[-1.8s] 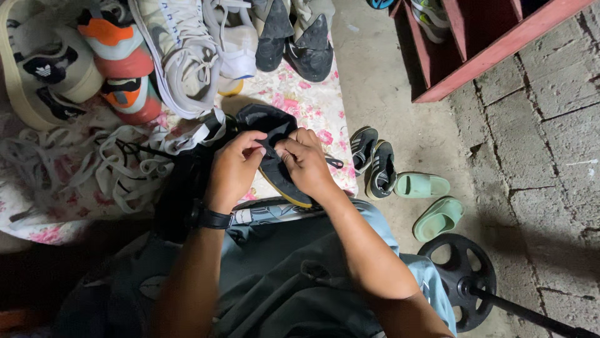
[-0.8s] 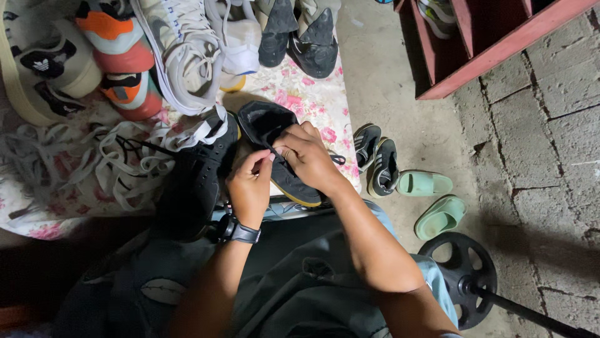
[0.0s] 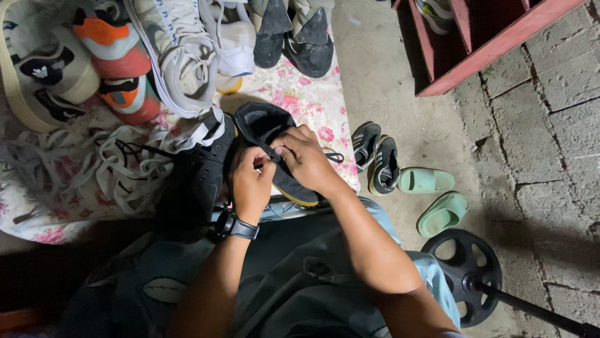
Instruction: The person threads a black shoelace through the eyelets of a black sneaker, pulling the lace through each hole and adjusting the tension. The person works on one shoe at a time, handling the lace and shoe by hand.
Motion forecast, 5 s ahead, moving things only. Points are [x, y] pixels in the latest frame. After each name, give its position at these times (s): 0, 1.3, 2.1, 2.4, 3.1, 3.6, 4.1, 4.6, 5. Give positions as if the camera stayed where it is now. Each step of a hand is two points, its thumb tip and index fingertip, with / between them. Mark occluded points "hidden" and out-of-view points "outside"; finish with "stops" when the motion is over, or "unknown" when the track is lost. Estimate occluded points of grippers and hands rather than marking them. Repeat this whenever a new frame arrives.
black shoelace: [272, 156] [273, 153] [274, 153] [273, 152] [274, 152] [274, 153] [273, 152] [246, 153] [231, 162]
left hand: [269, 158]/[265, 155] [272, 154]/[268, 155] [272, 154]/[267, 152] [272, 150]/[268, 151] [272, 153]/[268, 149] [272, 153]/[267, 150] [269, 154]/[265, 151] [184, 138]/[188, 142] [90, 145]/[82, 138]
right hand: [279, 151]/[275, 147] [276, 151]/[279, 146] [277, 152]/[281, 148] [277, 151]/[280, 149] [278, 148]/[281, 146] [278, 149]/[281, 149] [279, 144]/[284, 143] [305, 131]/[300, 126] [319, 139]/[313, 129]

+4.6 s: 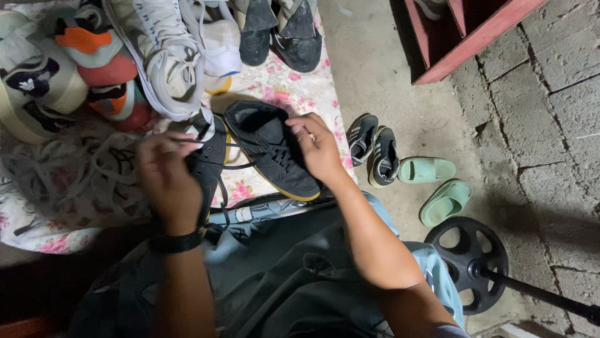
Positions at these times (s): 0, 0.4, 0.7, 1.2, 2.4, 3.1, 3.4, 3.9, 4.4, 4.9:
black shoelace: [234, 155] [221, 164] [213, 163] [215, 160] [267, 151] [248, 154] [222, 161] [210, 161] [228, 168] [286, 147]
left hand: [170, 143]/[175, 147] [76, 156]/[69, 150] [44, 167]/[41, 159] [50, 168]/[45, 160] [250, 156]/[249, 146] [188, 150]/[193, 141] [82, 181]/[81, 165] [67, 204]/[59, 194] [110, 184]/[109, 176] [279, 135]/[279, 131]
right hand: [294, 129]/[289, 125] [310, 136]/[303, 127] [296, 144]/[296, 136] [293, 143]/[293, 135] [300, 140]/[296, 133] [298, 142]/[295, 134] [300, 141]/[293, 128] [304, 138]/[297, 127] [303, 139]/[297, 128] [299, 138]/[295, 128]

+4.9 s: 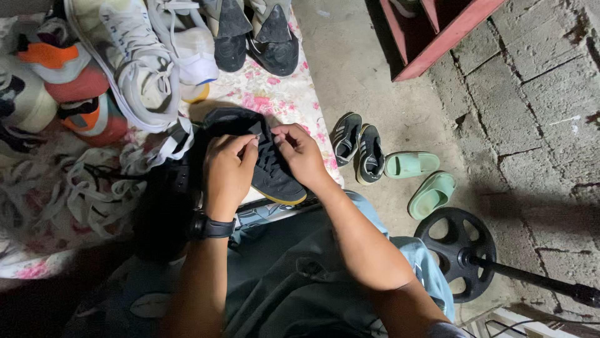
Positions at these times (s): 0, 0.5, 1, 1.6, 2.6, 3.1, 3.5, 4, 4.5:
black shoelace: [263, 153] [268, 152] [270, 153] stops

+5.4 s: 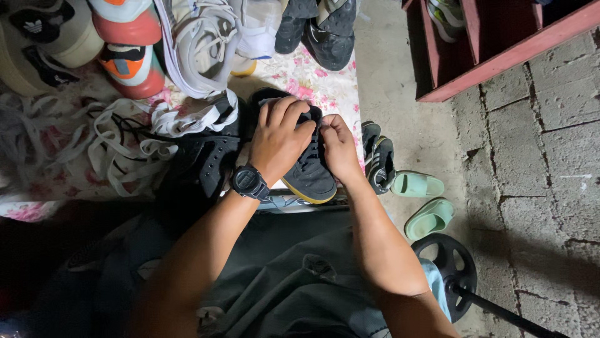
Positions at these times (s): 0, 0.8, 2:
right hand: [323, 127]/[319, 126] [321, 131]/[319, 130] [313, 137]/[312, 134]

